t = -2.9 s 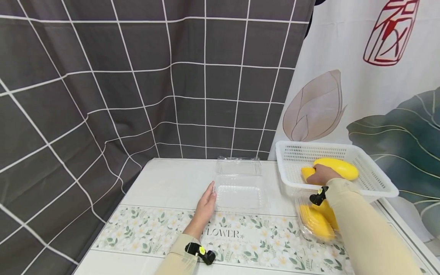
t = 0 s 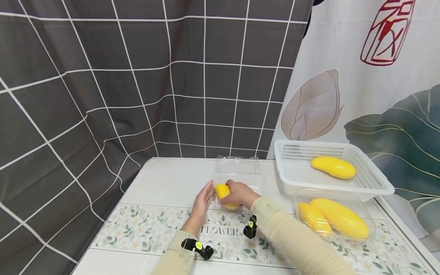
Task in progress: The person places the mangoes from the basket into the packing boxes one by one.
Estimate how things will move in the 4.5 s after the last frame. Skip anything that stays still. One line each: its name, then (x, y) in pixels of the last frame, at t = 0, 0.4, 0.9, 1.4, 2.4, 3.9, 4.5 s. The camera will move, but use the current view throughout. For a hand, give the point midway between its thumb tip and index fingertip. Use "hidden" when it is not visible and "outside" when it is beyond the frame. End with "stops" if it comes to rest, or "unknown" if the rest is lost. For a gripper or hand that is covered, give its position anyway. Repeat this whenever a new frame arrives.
large yellow mango: (333, 167) (333, 167) (333, 167) (333, 167) (329, 164) (317, 174) (316, 166)
right hand: (225, 194) (225, 191) (248, 168) (295, 155) (337, 170) (326, 177) (317, 162)

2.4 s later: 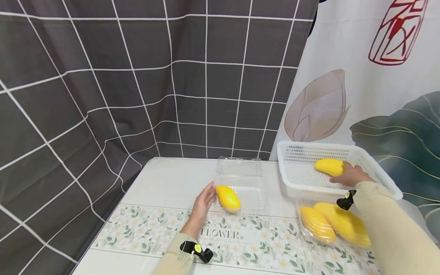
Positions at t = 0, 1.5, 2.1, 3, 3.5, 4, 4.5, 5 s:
large yellow mango: (334, 167) (321, 177) (321, 169) (267, 162) (250, 179) (244, 191) (244, 193) (245, 195)
right hand: (343, 173) (330, 179) (322, 164) (270, 158) (252, 175) (246, 187) (245, 191) (269, 172)

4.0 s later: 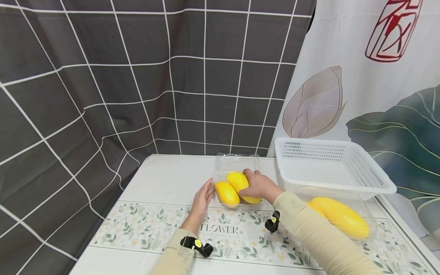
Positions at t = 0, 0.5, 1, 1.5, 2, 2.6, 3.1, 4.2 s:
large yellow mango: (243, 187) (243, 189) (244, 192) (244, 192) (242, 197) stops
left hand: (212, 182) (214, 182) (212, 179) (213, 175) (212, 176) (211, 174) (210, 171) (208, 167)
right hand: (244, 183) (244, 187) (267, 168) (267, 177) (264, 180) (264, 177) (264, 173) (267, 168)

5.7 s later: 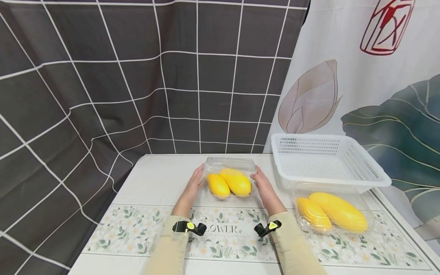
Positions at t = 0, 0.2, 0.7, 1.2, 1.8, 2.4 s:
left hand: (205, 167) (207, 170) (208, 178) stops
right hand: (257, 170) (257, 173) (257, 178) (261, 180) (261, 185) (262, 184)

